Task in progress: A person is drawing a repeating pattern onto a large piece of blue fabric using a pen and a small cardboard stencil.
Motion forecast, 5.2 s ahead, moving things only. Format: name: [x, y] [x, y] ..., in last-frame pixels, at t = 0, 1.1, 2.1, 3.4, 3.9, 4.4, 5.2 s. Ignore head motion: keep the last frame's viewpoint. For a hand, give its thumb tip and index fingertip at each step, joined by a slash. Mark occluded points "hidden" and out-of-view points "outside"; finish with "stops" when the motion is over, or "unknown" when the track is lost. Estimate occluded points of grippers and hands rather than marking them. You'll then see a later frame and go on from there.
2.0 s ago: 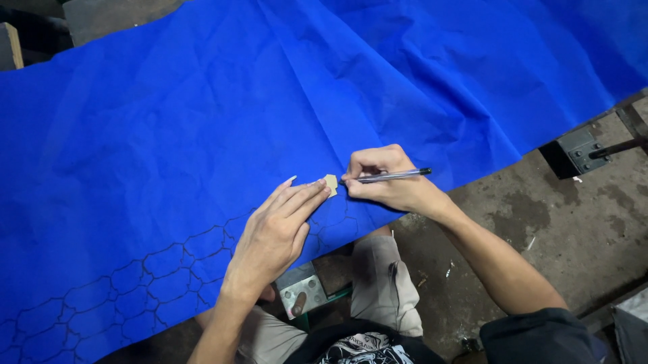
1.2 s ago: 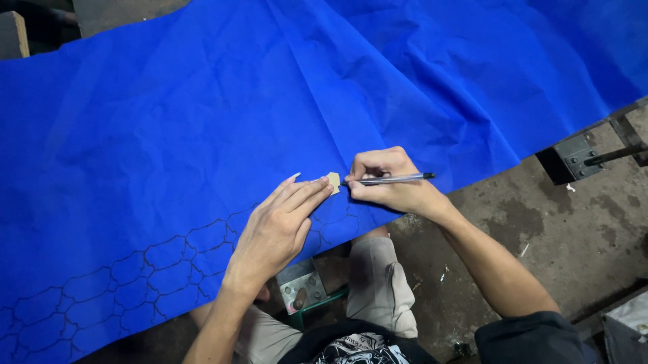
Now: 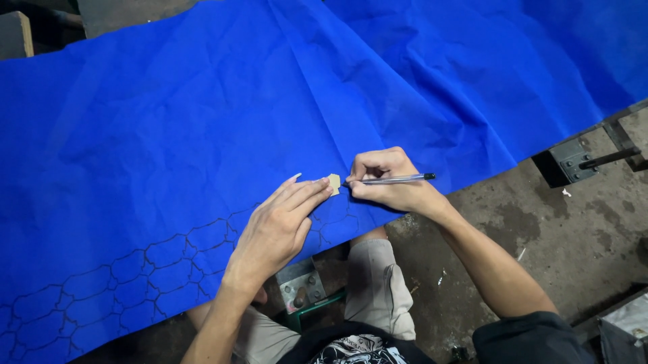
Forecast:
ballpoint pen with black end: [391, 180] [390, 178] [377, 186] [382, 183] [381, 187] [378, 185] [374, 183]
left hand: [305, 213]/[333, 188] [306, 214]/[335, 188] [287, 207]/[325, 192] [297, 213]/[329, 196] [298, 215]/[331, 195] [284, 207]/[320, 184] [283, 207]/[309, 194]
right hand: [345, 186]/[359, 188] [347, 181]/[357, 183] [334, 182]/[336, 178] [343, 174]/[342, 169] [343, 178]/[342, 175] [337, 179]/[339, 175] [333, 176]/[335, 173]

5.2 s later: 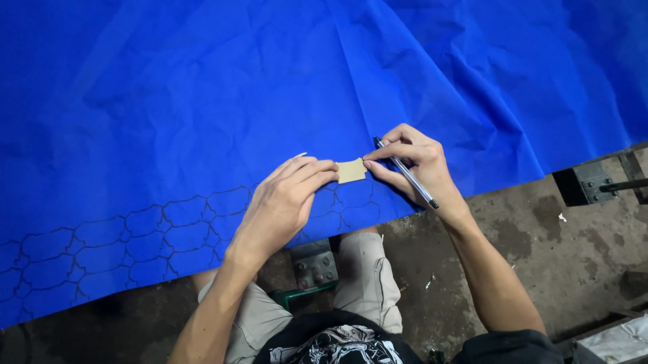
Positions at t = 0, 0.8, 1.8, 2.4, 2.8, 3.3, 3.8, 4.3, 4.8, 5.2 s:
ballpoint pen with black end: [406, 173] [405, 172] [403, 172] [403, 145] [363, 119] [364, 126] [360, 128] stops
left hand: [309, 185]/[337, 175] [320, 191]/[356, 180] [332, 207]/[350, 174] [352, 218]/[350, 176] [358, 235]/[349, 178] [343, 231]/[352, 178] stops
right hand: [365, 161]/[367, 157] [364, 161]/[365, 156] [362, 160]/[363, 156] [351, 136]/[340, 123] [332, 150]/[330, 155] [334, 158]/[336, 162] stops

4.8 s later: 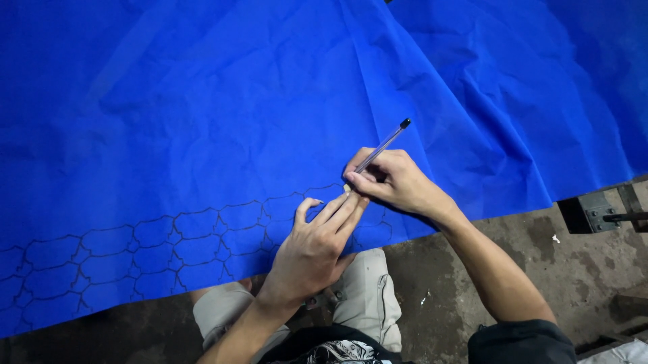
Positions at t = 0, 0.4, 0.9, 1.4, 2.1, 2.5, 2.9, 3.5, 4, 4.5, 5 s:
ballpoint pen with black end: [379, 151] [378, 152] [380, 153] [379, 150] [377, 150] [377, 151] [376, 152] [377, 145] [436, 178] [426, 193] [447, 183]
right hand: [348, 176]/[350, 179] [348, 176]/[349, 179] [348, 176]/[348, 179] [346, 176]/[350, 180] [344, 179]/[346, 182] [345, 179]/[350, 183] [345, 180]/[346, 184] [350, 172]/[352, 176] [391, 160]/[384, 153] [392, 176]/[384, 171] [405, 164]/[400, 150]

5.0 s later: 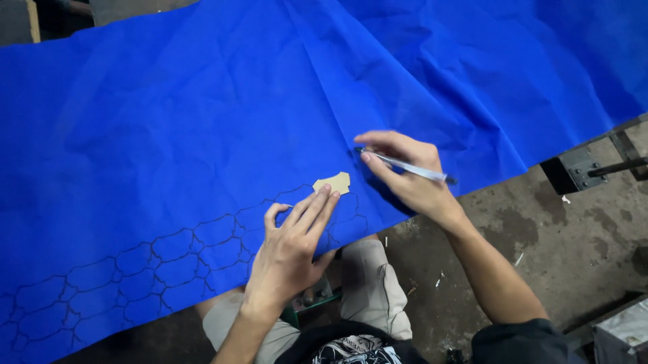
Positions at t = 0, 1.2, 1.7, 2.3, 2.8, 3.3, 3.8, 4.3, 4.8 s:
ballpoint pen with black end: [408, 167] [361, 160] [360, 159] [359, 152] [358, 145] [351, 142] [346, 145] [342, 149] [347, 149]
right hand: [363, 155]/[357, 142] [323, 178]/[323, 174] [322, 179]/[323, 179] [327, 175]/[328, 178] [334, 176]/[335, 175] [334, 176]/[336, 174] [333, 178]/[337, 176] [323, 177]/[326, 179] [319, 177]/[329, 178]

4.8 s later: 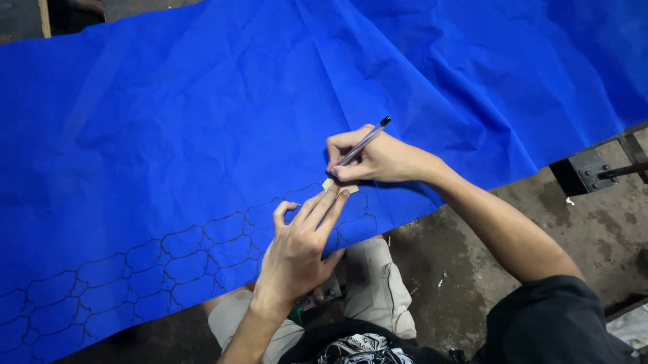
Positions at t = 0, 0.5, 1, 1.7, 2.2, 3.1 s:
ballpoint pen with black end: [359, 147] [364, 146] [364, 132] [396, 150] [405, 146] [407, 148]
small cardboard stencil: [340, 186] [340, 186] [340, 186] [340, 186] [325, 186] [342, 183]
left hand: [338, 248]/[346, 193] [337, 250]/[346, 192] [339, 250]/[346, 193] [348, 246]/[355, 181] [368, 240]/[334, 182] [372, 249]/[354, 180]
right hand: [330, 174]/[341, 175] [344, 175]/[350, 174] [351, 170]/[364, 161] [358, 167]/[359, 163] [364, 159]/[364, 158] [367, 158]/[368, 159]

